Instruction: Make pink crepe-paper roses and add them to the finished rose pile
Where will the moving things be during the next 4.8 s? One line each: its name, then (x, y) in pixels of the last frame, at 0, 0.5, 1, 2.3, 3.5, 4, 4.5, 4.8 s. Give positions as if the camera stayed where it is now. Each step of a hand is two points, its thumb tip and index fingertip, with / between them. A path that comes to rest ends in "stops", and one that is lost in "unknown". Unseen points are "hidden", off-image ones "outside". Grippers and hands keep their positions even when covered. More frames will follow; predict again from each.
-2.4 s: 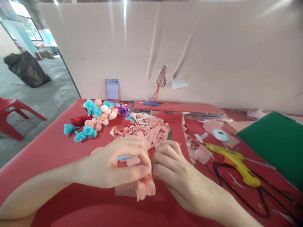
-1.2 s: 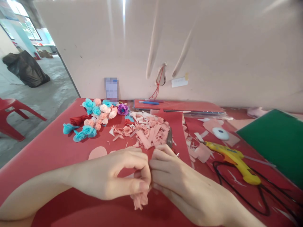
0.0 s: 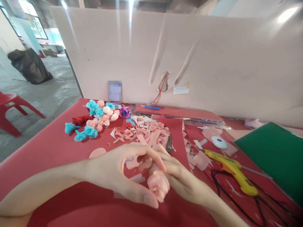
pink crepe-paper rose on wire stem: (159, 185) (159, 189) (152, 172) (166, 164) (154, 135) (153, 137) (156, 136) (157, 142)
small pink crepe-paper petal: hidden hidden hidden (134, 161) (134, 161) (134, 161) (135, 159) (143, 140)
left hand: (160, 209)/(161, 171) (155, 198)/(159, 180) (155, 177)/(149, 171) (153, 155)/(157, 156) (137, 150)/(139, 153) (137, 159)/(136, 166) (139, 152)/(137, 157) (139, 132)/(138, 136)
right hand: (159, 168)/(143, 173) (161, 172)/(153, 188) (156, 167)/(149, 179) (159, 155)/(154, 164) (153, 143)/(154, 155) (152, 144)/(151, 156) (154, 144)/(152, 157) (157, 152)/(160, 170)

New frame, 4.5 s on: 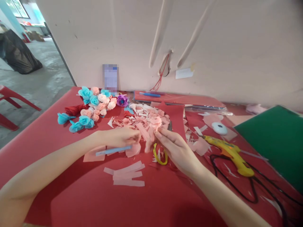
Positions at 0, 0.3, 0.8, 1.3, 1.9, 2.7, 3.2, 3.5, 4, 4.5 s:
pink crepe-paper rose on wire stem: (156, 124) (158, 129) (158, 135) (162, 125) (161, 125) (154, 147) (156, 130) (180, 118) (167, 159) (163, 169)
small pink crepe-paper petal: (134, 148) (142, 128) (127, 156) (133, 152) (140, 147) (149, 171) (155, 145) (152, 135) (144, 130) (160, 153)
left hand: (138, 141)/(136, 145) (137, 119)/(136, 124) (150, 140)/(159, 142) unknown
right hand: (154, 132)/(151, 145) (158, 140)/(161, 159) (160, 145)/(166, 166) (163, 134)/(168, 151) (164, 136)/(168, 153) (157, 159)/(156, 179) (158, 139)/(161, 154) (171, 129)/(168, 139) (157, 146)/(147, 155) (158, 154)/(148, 158)

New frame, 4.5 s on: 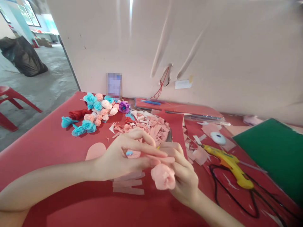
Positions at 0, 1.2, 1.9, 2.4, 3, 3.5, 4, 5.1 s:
pink crepe-paper rose on wire stem: (163, 177) (155, 159) (155, 157) (162, 137) (154, 147) (148, 148) (147, 152) (140, 158)
small pink crepe-paper petal: (161, 160) (163, 151) (164, 150) (155, 147) (157, 163) (158, 158) (161, 157) (151, 163)
left hand: (160, 162)/(175, 156) (159, 157)/(165, 167) (159, 156)/(171, 159) (148, 142)/(152, 138) (156, 155)/(145, 148) (154, 156)/(142, 143) (154, 161)/(156, 143) (144, 168)/(158, 149)
right hand: (159, 161)/(149, 165) (156, 153)/(151, 167) (157, 155)/(156, 158) (158, 150)/(157, 154) (150, 165)/(154, 164) (151, 166)/(155, 170) (159, 162)/(156, 173) (157, 172)/(153, 182)

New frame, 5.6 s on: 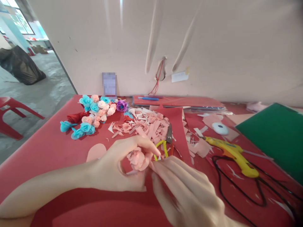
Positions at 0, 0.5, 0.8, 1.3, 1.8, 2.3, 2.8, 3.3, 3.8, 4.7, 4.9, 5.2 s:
pink crepe-paper rose on wire stem: (138, 160) (138, 155) (145, 148) (157, 147) (157, 177) (159, 188) (151, 191) (155, 189) (158, 187) (152, 182) (152, 179) (163, 168)
left hand: (142, 171)/(158, 157) (140, 164)/(158, 154) (147, 162)/(155, 136) (147, 148)/(153, 134) (155, 160)/(155, 168) (157, 168)/(157, 176) (155, 176)/(153, 183) (161, 174)/(158, 185) (166, 204)/(168, 187) (159, 197)/(162, 180) (155, 191)/(157, 175) (156, 163)/(159, 157)
right hand: (158, 169)/(153, 184) (160, 169)/(146, 164) (160, 158)/(150, 159) (164, 149)/(160, 163) (162, 153)/(162, 174) (165, 159)/(165, 180) (161, 161)/(152, 180) (165, 161)/(168, 182) (164, 162)/(170, 180) (162, 163)/(152, 169) (163, 161)/(151, 165) (165, 150)/(151, 153)

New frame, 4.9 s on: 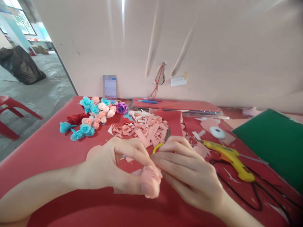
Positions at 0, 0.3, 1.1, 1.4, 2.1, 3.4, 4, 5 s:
pink crepe-paper rose on wire stem: (151, 181) (162, 170) (166, 173) (160, 182) (160, 173) (160, 162) (158, 168) (127, 171)
left hand: (154, 193)/(156, 177) (155, 165)/(158, 160) (159, 163)/(158, 162) (158, 168)/(158, 175) (145, 146)/(152, 150) (153, 163)/(157, 160) (149, 164)/(153, 163) (93, 153)/(97, 149)
right hand: (162, 163)/(151, 167) (164, 153)/(150, 155) (159, 152)/(148, 159) (161, 157)/(148, 162) (160, 152)/(147, 161) (157, 156)/(154, 173) (151, 160)/(149, 174) (138, 162)/(129, 164)

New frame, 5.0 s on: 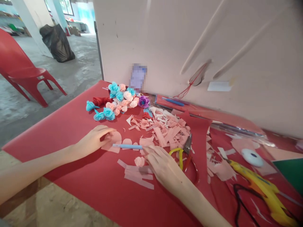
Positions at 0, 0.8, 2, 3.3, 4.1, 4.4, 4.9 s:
pink crepe-paper rose on wire stem: (140, 162) (139, 163) (235, 194) (202, 176) (198, 170) (198, 164) (191, 145)
large pink crepe-paper petal: (112, 141) (111, 139) (234, 151) (220, 163) (220, 157) (219, 154) (213, 139)
left hand: (111, 136)/(115, 133) (107, 130)/(107, 131) (197, 159)/(210, 147) (195, 162)/(210, 168) (196, 160)/(203, 167) (195, 156)/(193, 166) (189, 147)/(191, 156)
right hand: (153, 157)/(143, 156) (152, 158)/(142, 156) (196, 162)/(185, 163) (192, 157)/(191, 176) (192, 152)/(208, 155) (189, 155)/(193, 158) (192, 149)/(190, 166)

